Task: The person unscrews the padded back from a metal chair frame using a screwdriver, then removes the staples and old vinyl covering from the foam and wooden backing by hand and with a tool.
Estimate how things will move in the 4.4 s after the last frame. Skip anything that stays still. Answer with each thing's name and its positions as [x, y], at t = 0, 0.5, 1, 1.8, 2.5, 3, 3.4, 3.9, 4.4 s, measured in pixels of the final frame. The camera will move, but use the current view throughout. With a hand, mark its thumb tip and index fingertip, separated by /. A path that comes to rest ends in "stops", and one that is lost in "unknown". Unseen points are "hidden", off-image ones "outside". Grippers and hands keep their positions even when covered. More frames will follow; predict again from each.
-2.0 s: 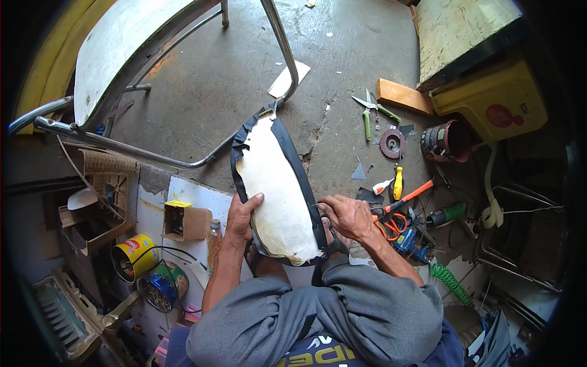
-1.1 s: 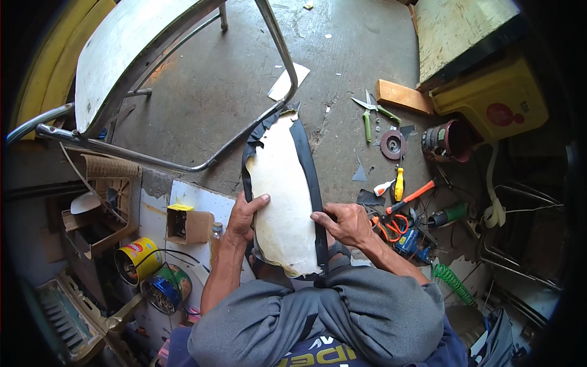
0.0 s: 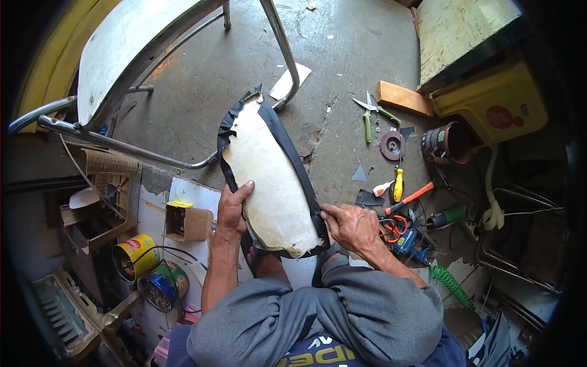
padded chair back with black vinyl edge: [271, 179] [275, 177] [276, 185] [272, 191] [277, 208] stops
left hand: [252, 184]/[254, 168] [260, 182]/[259, 166] [252, 181]/[255, 166] [253, 209]/[260, 200] [317, 213]/[321, 197] stops
right hand: [325, 216]/[326, 209] [325, 215]/[327, 209] [322, 216]/[328, 216] [344, 218]/[341, 212] [344, 206]/[351, 206] [343, 204]/[350, 205] [336, 203]/[348, 203] [354, 202]/[365, 200] [347, 205]/[357, 206]

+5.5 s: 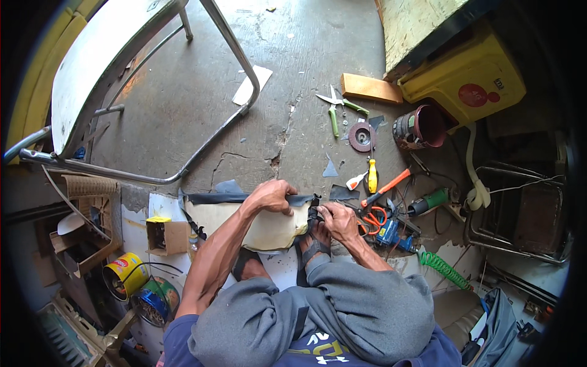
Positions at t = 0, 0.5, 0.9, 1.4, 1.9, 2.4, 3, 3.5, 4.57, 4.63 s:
padded chair back with black vinyl edge: [250, 222] [254, 226] [269, 229] [265, 229] [238, 229] [253, 227] [257, 229] [246, 220] [250, 209] [244, 209]
left hand: [290, 213]/[294, 194] [291, 213]/[293, 195] [296, 211]/[297, 198] [292, 213]/[289, 201] [258, 204]/[250, 194] [264, 206]/[258, 198] [268, 212]/[265, 200] [250, 197]/[246, 189] [238, 190]/[239, 172] [233, 184]/[235, 168]
right hand: [320, 209]/[322, 208] [319, 201]/[321, 200] [332, 193]/[332, 205] [321, 196]/[321, 202] [355, 186]/[351, 189] [300, 193]/[303, 186] [298, 200]/[302, 200] [281, 191]/[290, 171] [292, 173]/[294, 163] [294, 182]/[300, 172]

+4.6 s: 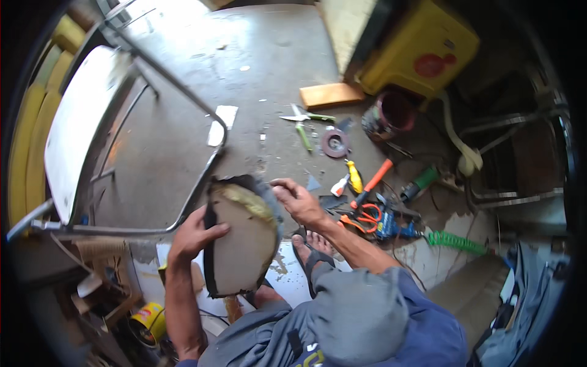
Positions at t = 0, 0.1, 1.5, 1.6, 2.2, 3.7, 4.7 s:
padded chair back with black vinyl edge: [242, 239] [237, 239] [250, 233] [250, 233] [254, 234] [267, 237] [277, 236]
orange-handled scissors: [363, 216] [363, 216] [289, 199] [289, 199] [290, 185] [287, 173] [273, 153]
thin yellowish foam strip: [248, 200] [241, 198] [217, 175] [217, 175] [221, 176] [245, 172] [255, 167]
left hand: [226, 224]/[226, 208] [221, 220]/[221, 205] [224, 211]/[229, 192] [224, 211]/[229, 192] [228, 218]/[237, 199] [243, 225]/[251, 203] [259, 230]/[268, 207]
right hand: [273, 197]/[275, 187] [279, 205]/[284, 193] [284, 204]/[294, 183] [284, 204]/[294, 183] [288, 195]/[294, 171] [294, 183]/[288, 161] [280, 161]/[270, 143]

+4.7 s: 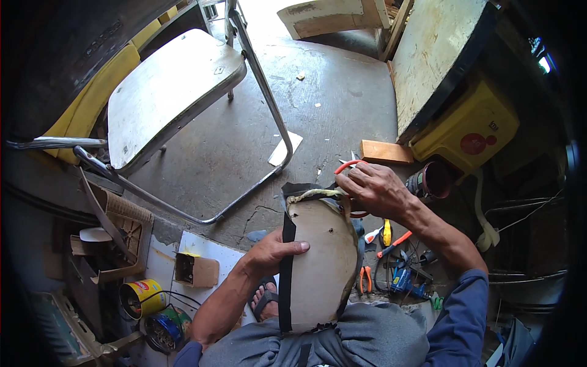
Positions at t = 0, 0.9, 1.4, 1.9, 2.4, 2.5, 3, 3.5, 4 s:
padded chair back with black vinyl edge: [318, 258] [326, 267] [327, 267] [329, 267] [329, 267] [328, 266] [319, 259] [301, 242] [283, 238]
orange-handled scissors: [343, 186] [340, 185] [344, 190] [343, 191] [344, 194] [344, 197] [391, 245] [376, 254] [376, 254]
thin yellowish foam strip: [319, 194] [332, 217] [334, 219] [339, 219] [341, 219] [341, 219] [325, 207] [373, 172] [369, 180]
left hand: [308, 247]/[316, 231] [315, 261]/[325, 244] [314, 262]/[325, 245] [299, 221]/[327, 226] [298, 221]/[325, 226] [297, 220]/[326, 227] [307, 239]/[309, 230] [299, 220]/[294, 193] [295, 207]/[295, 197]
right hand: [342, 196]/[340, 178] [350, 194]/[342, 174] [357, 197]/[351, 179] [355, 200]/[349, 179] [355, 203]/[352, 184] [354, 203]/[355, 185] [392, 220]/[399, 221] [370, 185]/[372, 174] [325, 203]/[324, 205]

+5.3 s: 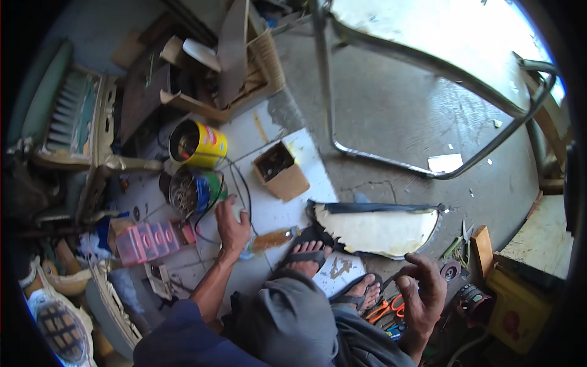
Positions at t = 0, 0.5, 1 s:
clear bottle of amber glue: [272, 239] [287, 247] [292, 249]
left hand: [247, 212]/[237, 194] [294, 254]/[282, 239] [300, 255]/[285, 242]
right hand: [401, 275]/[409, 257] [314, 252]/[317, 232] [317, 256]/[316, 238]

